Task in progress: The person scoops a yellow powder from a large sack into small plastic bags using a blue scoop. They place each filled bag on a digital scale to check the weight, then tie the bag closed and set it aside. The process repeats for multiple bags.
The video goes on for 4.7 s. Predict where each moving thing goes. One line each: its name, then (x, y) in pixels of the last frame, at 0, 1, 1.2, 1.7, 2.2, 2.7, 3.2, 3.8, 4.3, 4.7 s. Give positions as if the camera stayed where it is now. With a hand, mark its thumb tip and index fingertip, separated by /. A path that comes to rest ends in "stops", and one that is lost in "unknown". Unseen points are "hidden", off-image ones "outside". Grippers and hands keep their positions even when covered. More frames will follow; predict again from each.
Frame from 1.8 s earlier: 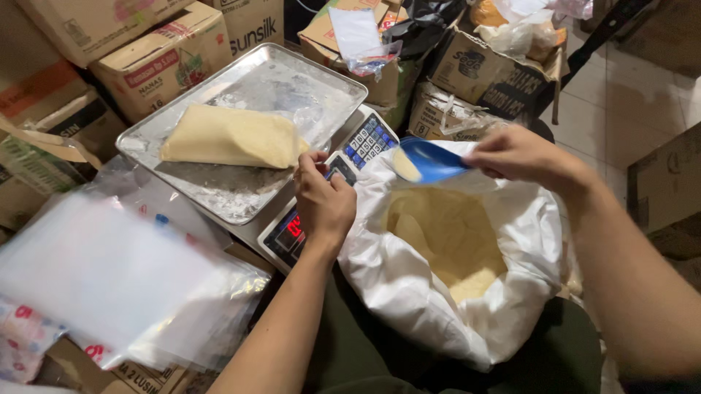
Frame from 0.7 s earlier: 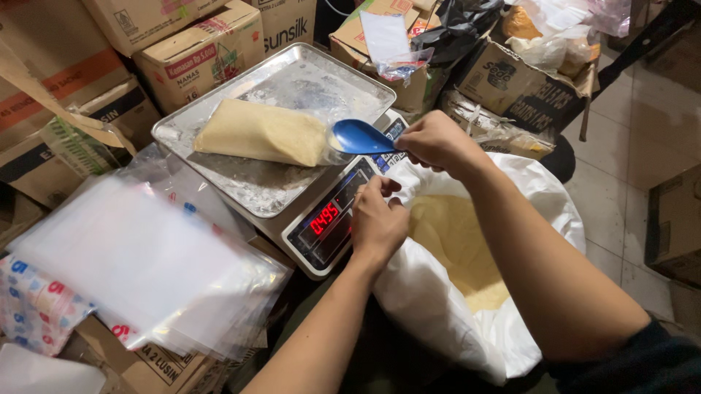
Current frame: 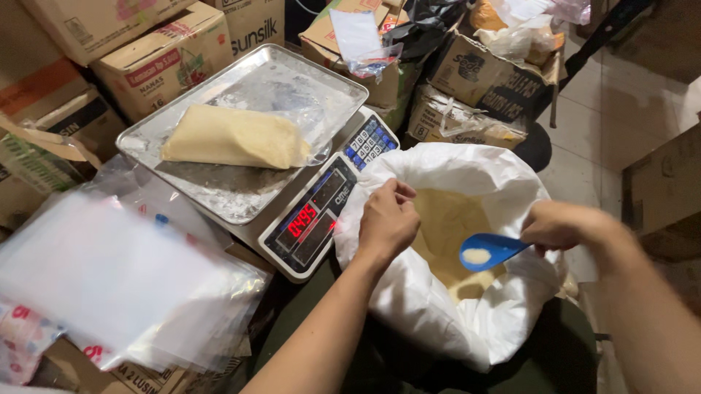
blue plastic scoop: (495, 250) (431, 247) stops
plastic bag filled with yellow powder: (234, 138) (234, 138) (234, 138) (215, 131) (212, 79) (228, 91) (239, 106) (281, 111) (310, 171) (290, 171)
left hand: (404, 203)/(408, 195) (393, 192)/(389, 177) (337, 147)/(320, 124) (307, 124)/(292, 116) outside outside outside (313, 8)/(334, 24) (346, 73)/(357, 95) (352, 72)/(364, 83)
right hand: (522, 240)/(525, 249) (420, 191)/(419, 178) (357, 143)/(356, 133) (313, 128)/(326, 136) (240, 1)/(248, 11) outside (199, 10)/(221, 12) outside (342, 36)/(299, 67) (369, 14)/(370, 12)

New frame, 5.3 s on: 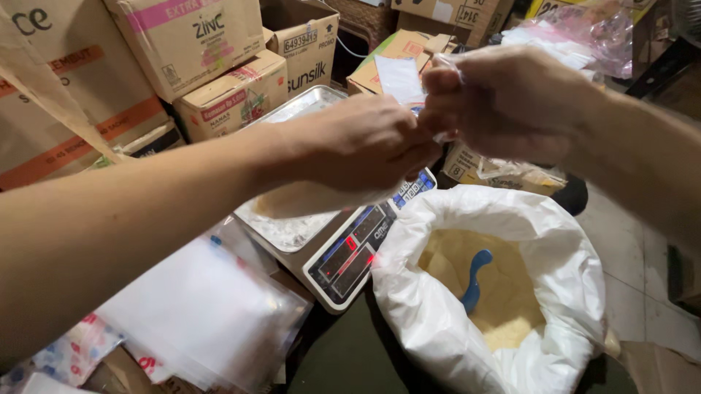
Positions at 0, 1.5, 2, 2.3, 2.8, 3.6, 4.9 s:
plastic bag filled with yellow powder: (312, 199) (369, 191) (374, 196) (423, 146) (463, 80) (321, 155) (307, 196)
left hand: (435, 155)/(402, 172) (485, 107)/(465, 116) (445, 109)/(430, 127) (466, 71)/(477, 75) (399, 14)/(396, 20) (335, 87)/(334, 79) (300, 127)/(270, 102)
right hand: (439, 74)/(457, 87) (595, 0)/outside (474, 121)/(474, 105) (518, 74)/(505, 90) (405, 40)/(380, 27) (345, 70)/(333, 78) (298, 128)/(297, 131)

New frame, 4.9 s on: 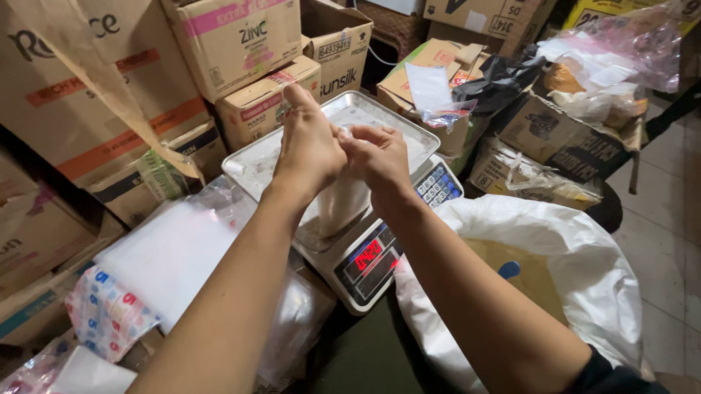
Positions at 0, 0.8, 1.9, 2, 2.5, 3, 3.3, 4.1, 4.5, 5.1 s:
plastic bag filled with yellow powder: (343, 199) (347, 190) (347, 196) (351, 199) (352, 186) (354, 187) (357, 188) (400, 171) (534, 235) outside
left hand: (342, 133)/(317, 107) (348, 138)/(323, 91) (367, 137)/(337, 93) (366, 143)/(351, 104) (356, 128)/(363, 120) (358, 128)/(360, 123) (359, 132)/(365, 135) (408, 78)/(419, 90) (582, 144)/(587, 163) outside
right hand: (340, 133)/(338, 136) (362, 141)/(352, 122) (362, 140)/(359, 144) (363, 132)/(361, 138) (365, 107)/(359, 124) (368, 102)/(363, 128) (369, 96)/(368, 118) (413, 182)/(395, 158) (563, 252)/(517, 230) outside

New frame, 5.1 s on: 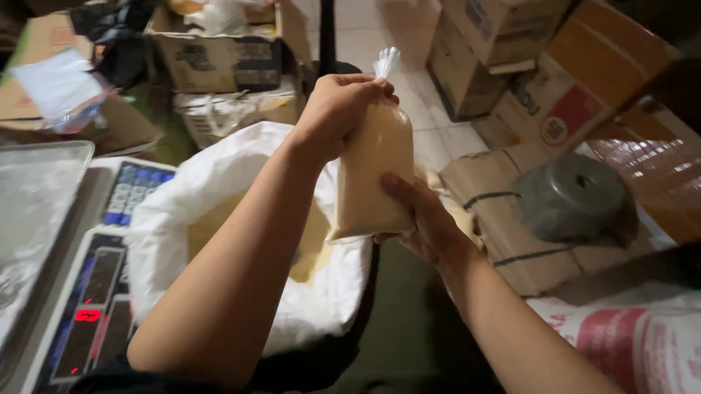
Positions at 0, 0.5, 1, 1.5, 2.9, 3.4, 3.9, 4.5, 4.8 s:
plastic bag filled with yellow powder: (375, 170) (449, 179) (442, 172) (391, 169) hidden hidden hidden hidden hidden
left hand: (382, 79)/(390, 94) (473, 106)/(476, 117) (442, 150)/(426, 150) (394, 184)/(383, 184) (401, 176)/(402, 171) (377, 150)/(380, 144) (266, 150)/(270, 137) outside outside
right hand: (391, 175)/(367, 173) (473, 179)/(447, 183) (446, 175)/(436, 176) (391, 172)/(394, 175) (406, 174)/(403, 167) (407, 148)/(406, 141) (294, 144)/(289, 135) outside outside

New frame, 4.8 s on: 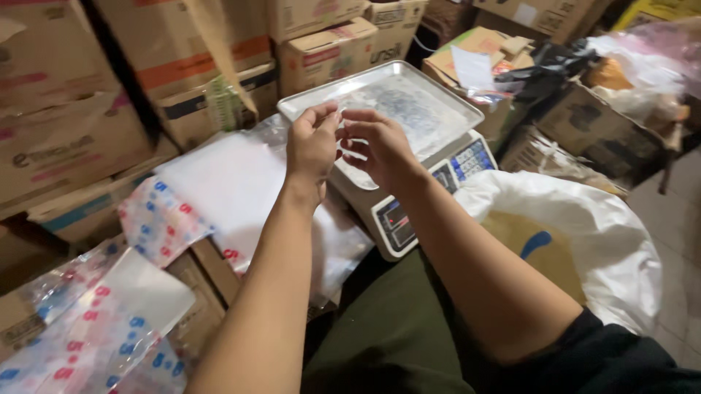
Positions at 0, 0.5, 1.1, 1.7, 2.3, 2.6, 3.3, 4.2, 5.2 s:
clear plastic bag: hidden hidden (258, 191) (258, 193) (291, 206) (288, 201) (336, 188) (379, 182) (477, 174)
left hand: (335, 111)/(339, 106) (289, 164)/(292, 156) (291, 217)/(275, 185) (288, 216)/(284, 215) (273, 170)/(271, 178) (262, 160)/(260, 167) (336, 192)/(332, 195) (350, 146)/(342, 165) (462, 183)/(474, 163)
right hand: (350, 127)/(344, 116) (297, 174)/(297, 165) (307, 183)/(305, 173) (328, 186)/(326, 176) (320, 201)/(330, 199) (328, 202)/(318, 202) (332, 209)/(339, 211) (421, 174)/(412, 176) (516, 249)/(520, 255)

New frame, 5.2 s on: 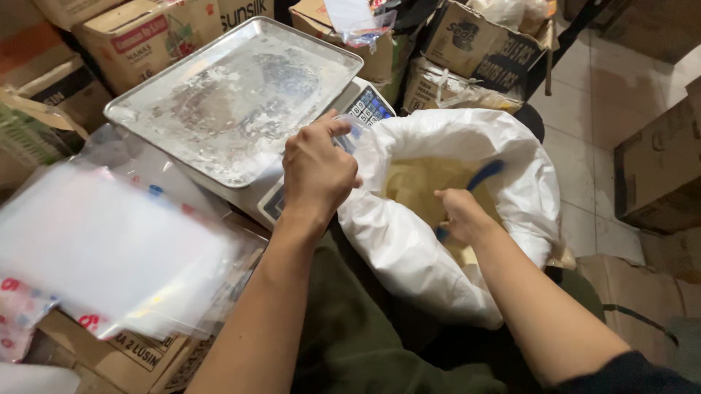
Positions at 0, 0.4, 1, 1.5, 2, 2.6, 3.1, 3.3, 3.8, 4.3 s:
clear plastic bag: (350, 140) (367, 149) (371, 154) (378, 163) (386, 161) (389, 161) (402, 165) (408, 178) (417, 177) (430, 182)
clear plastic bowl: hidden hidden hidden hidden hidden (423, 198) (464, 157) (479, 140) (512, 124) (528, 113)
left hand: (338, 154)/(348, 126) (351, 157)/(363, 129) (351, 157)/(362, 135) (354, 154)/(370, 134) (358, 155)/(377, 138) (364, 159)/(381, 139) (396, 145)/(407, 144) (430, 142)/(436, 148) (451, 130)/(462, 139) (462, 116)/(475, 126)
right hand: (437, 191)/(444, 195) (416, 206)/(410, 213) (427, 191)/(480, 171) (417, 205)/(432, 153) (412, 223)/(416, 213) (455, 214)/(451, 212) (506, 165)/(486, 143) (528, 139)/(511, 113) (536, 104)/(550, 80) (526, 102)/(566, 58)

